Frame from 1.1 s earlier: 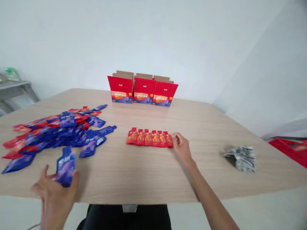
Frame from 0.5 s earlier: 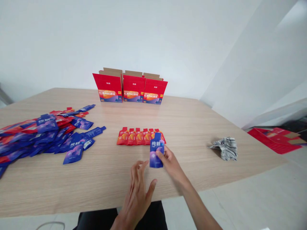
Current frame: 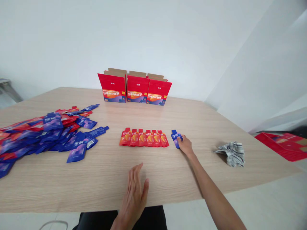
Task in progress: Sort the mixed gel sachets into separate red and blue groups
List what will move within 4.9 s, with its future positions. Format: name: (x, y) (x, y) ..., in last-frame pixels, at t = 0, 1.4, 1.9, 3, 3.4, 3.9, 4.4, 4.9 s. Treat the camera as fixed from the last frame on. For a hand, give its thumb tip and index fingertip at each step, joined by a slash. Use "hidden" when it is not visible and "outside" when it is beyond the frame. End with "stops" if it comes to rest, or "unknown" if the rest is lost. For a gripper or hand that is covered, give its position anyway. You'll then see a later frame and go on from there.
blue gel sachet: (78, 151) (78, 151) (78, 151) (82, 147) (114, 153) (182, 146) (185, 138) (181, 139)
striped gray cloth: (233, 153) (256, 164) (265, 164) stops
left hand: (144, 179)/(141, 165) (143, 178)/(139, 164) (103, 168)/(100, 158) (78, 152)/(75, 154) (107, 160)/(108, 166) (153, 171)/(152, 164) (149, 172)/(146, 163) (149, 173)/(146, 163)
right hand: (178, 137)/(179, 135) (232, 153)/(229, 153) (238, 156)/(241, 158) (186, 150)/(181, 151) (149, 163)/(145, 155) (183, 143)/(181, 139) (187, 137)/(187, 135) (184, 138)/(185, 136)

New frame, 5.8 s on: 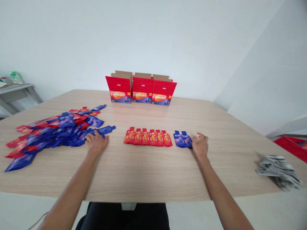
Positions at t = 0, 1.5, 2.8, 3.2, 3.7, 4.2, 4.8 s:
blue gel sachet: (91, 134) (203, 141) (194, 140) stops
blue gel sachet: (106, 130) (106, 130) (106, 130) (113, 125) (113, 126) (200, 125) (202, 140)
left hand: (107, 135)/(95, 133) (144, 167)/(139, 156) (146, 174)/(152, 170) (138, 175)/(146, 167) (138, 172)/(145, 167) (138, 170)/(145, 167) (138, 170)/(144, 166)
right hand: (195, 137)/(197, 133) (205, 137)/(205, 140) (146, 126)/(144, 124) (116, 128)/(118, 125) (117, 127)/(117, 127) (201, 126)/(204, 124) (205, 140)/(207, 140)

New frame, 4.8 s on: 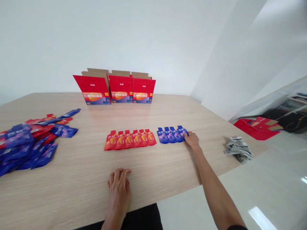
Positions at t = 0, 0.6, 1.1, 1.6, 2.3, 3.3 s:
blue gel sachet: (46, 156) (46, 156) (46, 156) (44, 154) (159, 166) (186, 133)
left hand: (123, 177)/(130, 172) (124, 177)/(130, 172) (61, 163)/(55, 159) (42, 163)/(48, 161) (154, 194)/(165, 178) (130, 185)/(131, 172)
right hand: (185, 133)/(187, 133) (183, 134)/(184, 134) (190, 133)/(192, 131) (194, 132)/(194, 130) (161, 166)/(154, 164) (189, 132)/(188, 133)

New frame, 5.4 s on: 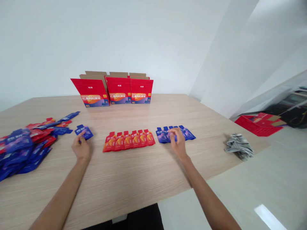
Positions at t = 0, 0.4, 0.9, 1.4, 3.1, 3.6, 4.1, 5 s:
blue gel sachet: (85, 132) (144, 154) (194, 131) (194, 130) (191, 135) stops
red gel sachet: hidden hidden hidden hidden outside outside outside (109, 173)
left hand: (86, 136)/(92, 135) (144, 166)/(148, 160) (155, 179)/(160, 167) (127, 182)/(132, 172) outside unknown
right hand: (171, 133)/(168, 132) (153, 154)/(149, 148) (194, 131)/(194, 128) (195, 128)/(195, 129) unknown

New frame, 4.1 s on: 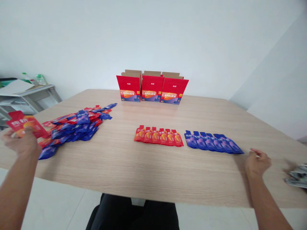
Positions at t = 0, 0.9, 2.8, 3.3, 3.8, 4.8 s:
red gel sachet: (29, 126) (144, 157) (145, 133) stops
red gel sachet: (45, 142) (45, 142) hidden hidden hidden (153, 132)
left hand: (33, 130)/(14, 132) (141, 157)/(142, 154) unknown
right hand: (254, 147)/(248, 148) (147, 156)/(149, 163) (160, 128)/(158, 131) (146, 138)/(145, 133) (147, 139)/(144, 136) (155, 130)/(159, 137)

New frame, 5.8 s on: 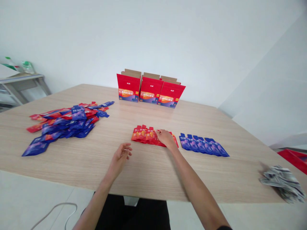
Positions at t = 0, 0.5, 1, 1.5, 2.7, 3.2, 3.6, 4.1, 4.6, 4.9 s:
red gel sachet: (49, 137) (49, 137) (47, 138) (45, 139) (154, 142) (158, 136) stops
left hand: (129, 149)/(127, 145) (50, 138)/(39, 140) (58, 136)/(49, 140) (41, 134)/(41, 143) (136, 157)/(140, 162) (130, 158)/(135, 158) (131, 159)/(136, 159) (132, 159)/(136, 159) (132, 159)/(134, 158) (88, 145)/(91, 144)
right hand: (155, 131)/(157, 137) (157, 134)/(155, 139) (158, 134)/(157, 139) (158, 134)/(157, 140) (155, 139)/(155, 144) (162, 135)/(161, 138) (161, 135)/(161, 137) (161, 136)/(164, 137) (162, 135)/(164, 137) (168, 135)/(167, 135)

